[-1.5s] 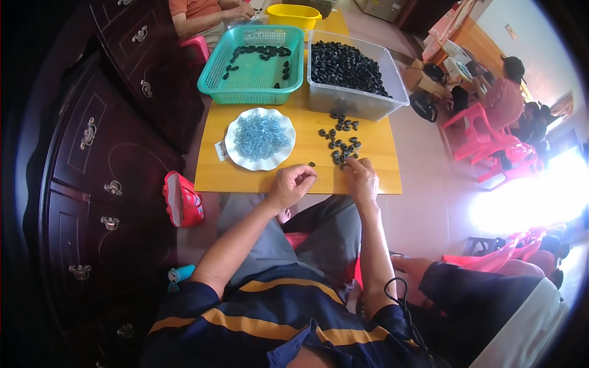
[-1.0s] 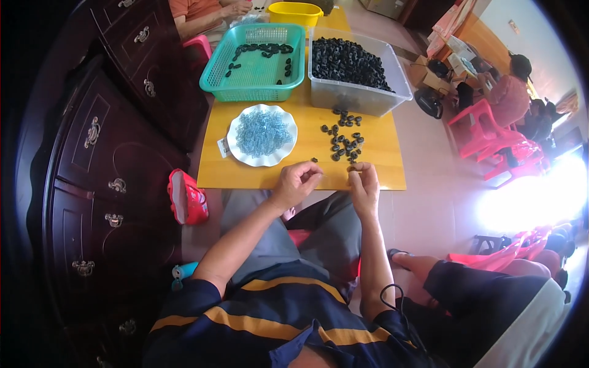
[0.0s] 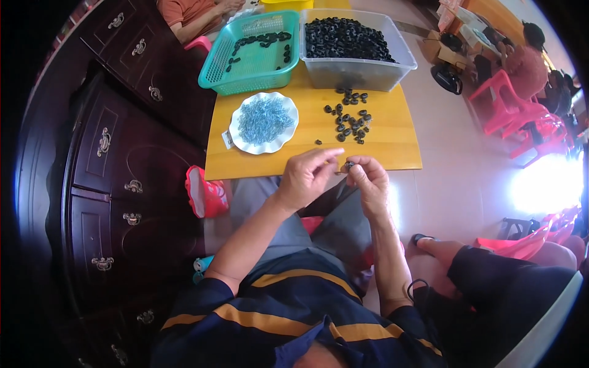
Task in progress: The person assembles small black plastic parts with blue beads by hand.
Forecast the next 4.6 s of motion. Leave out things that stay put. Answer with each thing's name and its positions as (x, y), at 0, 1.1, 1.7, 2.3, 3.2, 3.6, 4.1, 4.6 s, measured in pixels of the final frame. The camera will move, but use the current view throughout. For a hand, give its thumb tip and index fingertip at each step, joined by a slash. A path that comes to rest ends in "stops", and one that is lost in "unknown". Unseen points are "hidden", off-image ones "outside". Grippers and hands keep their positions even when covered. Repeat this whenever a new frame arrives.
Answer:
black oval plastic shell: (349, 165) (347, 162) (341, 164) (338, 170) (350, 160) (346, 166) stops
small black plastic cap: (318, 142) (332, 158) (337, 163) (336, 167) hidden hidden hidden hidden
left hand: (333, 164)/(336, 153) (329, 161)/(329, 156) (333, 162)/(338, 157) (331, 165)/(335, 164) (343, 168)/(350, 141) (341, 170)/(348, 155) (342, 170)/(345, 155) (341, 173)/(343, 157)
right hand: (353, 167)/(350, 159) (353, 164)/(351, 158) (347, 168)/(347, 162) (342, 173)/(344, 170) (354, 165)/(350, 160) (353, 168)/(349, 166) (356, 166)/(345, 162) (351, 167)/(341, 166)

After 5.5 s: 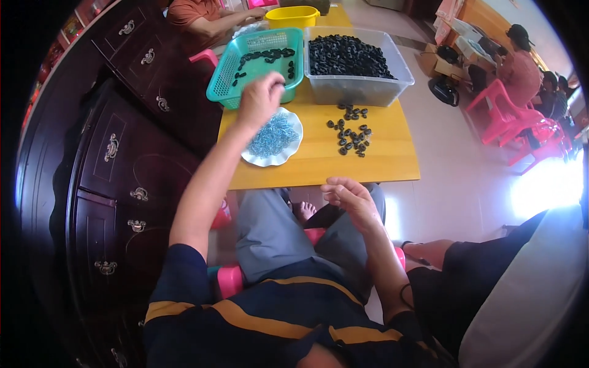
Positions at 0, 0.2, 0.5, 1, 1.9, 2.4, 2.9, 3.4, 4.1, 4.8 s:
black oval plastic shell: (279, 86) (271, 78) (260, 68) stops
left hand: (284, 91)/(283, 86) (286, 88)/(288, 77) (345, 157)/(347, 150) (338, 160)/(335, 157) (368, 142)/(366, 142) (368, 141)/(365, 141) (365, 133)/(364, 131) (363, 163)/(367, 164) (355, 165)/(351, 172) (348, 172)/(351, 169)
right hand: (341, 185)/(332, 180) (337, 190)/(328, 185) (336, 192)/(328, 186) (345, 185)/(338, 180) (370, 173)/(368, 167) (368, 172)/(365, 166) (367, 172)/(363, 166) (372, 170)/(362, 169) (360, 173)/(355, 174) (359, 174)/(352, 175)

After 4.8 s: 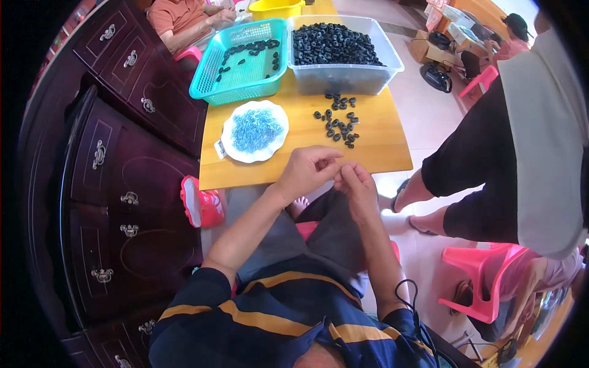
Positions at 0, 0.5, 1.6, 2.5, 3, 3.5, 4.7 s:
small black plastic cap: hidden hidden hidden hidden hidden (347, 137) (339, 166)
left hand: (335, 164)/(339, 161) (329, 162)/(331, 161) (330, 145)/(328, 142) (354, 133)/(355, 130) (360, 133)/(357, 131) (342, 138)/(346, 135) (333, 165)/(338, 161)

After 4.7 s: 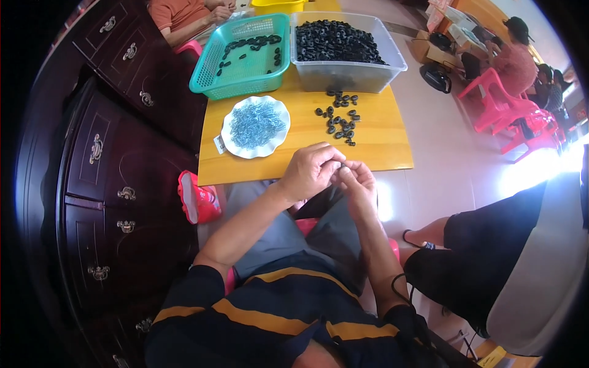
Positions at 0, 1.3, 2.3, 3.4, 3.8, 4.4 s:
left hand: (335, 162)/(340, 158) (340, 169)/(344, 154) (336, 179)/(338, 162) (341, 144)/(341, 135) (335, 148)/(331, 145) (340, 166)/(344, 163)
right hand: (344, 169)/(343, 164) (352, 166)/(343, 163) (343, 169)/(334, 170) (325, 182)/(321, 183) (328, 179)/(324, 180) (355, 162)/(343, 165)

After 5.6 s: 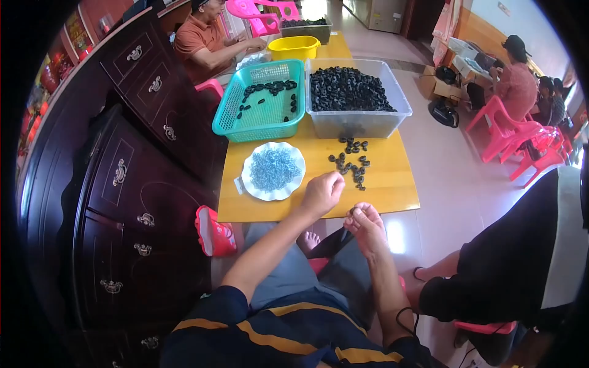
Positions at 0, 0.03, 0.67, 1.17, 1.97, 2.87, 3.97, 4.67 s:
black oval plastic shell: (353, 211) (354, 211) (350, 206) (349, 208) (353, 206) (346, 209) (349, 209) (359, 200)
small black plastic cap: hidden hidden (363, 186) (363, 186) hidden (339, 195) (347, 207) hidden
left hand: (344, 182)/(341, 182) (342, 184)/(340, 184) (340, 200)/(342, 197) (347, 205)/(349, 202) (362, 190)/(359, 189) (338, 198)/(339, 196) (345, 203)/(346, 202) (355, 208)/(362, 187)

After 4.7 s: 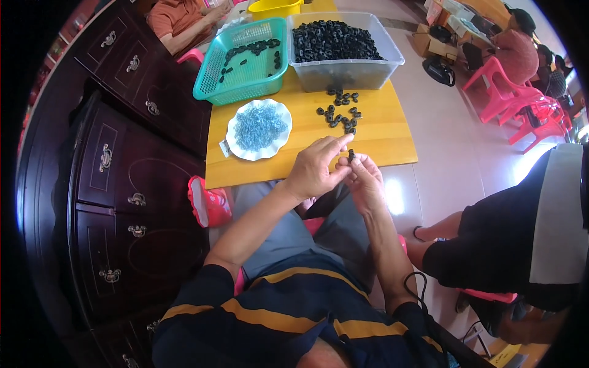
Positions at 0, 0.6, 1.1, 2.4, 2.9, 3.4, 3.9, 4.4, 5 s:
black oval plastic shell: (351, 155) (348, 160) (346, 160) (343, 159) (342, 166) (263, 87) hidden hidden hidden
left hand: (346, 164)/(353, 141) (346, 165)/(350, 151) (346, 166)/(348, 150) (342, 167)/(346, 149) (336, 174)/(344, 158) (270, 94)/(272, 81) (351, 136)/(349, 129) (357, 130)/(353, 128) (362, 137)/(362, 135)
right hand: (356, 160)/(353, 156) (357, 162)/(352, 158) (357, 163)/(348, 157) (359, 164)/(336, 158) (346, 167)/(338, 169) (331, 178)/(324, 176) (331, 180)/(325, 176) (344, 169)/(338, 165) (369, 156)/(365, 153)

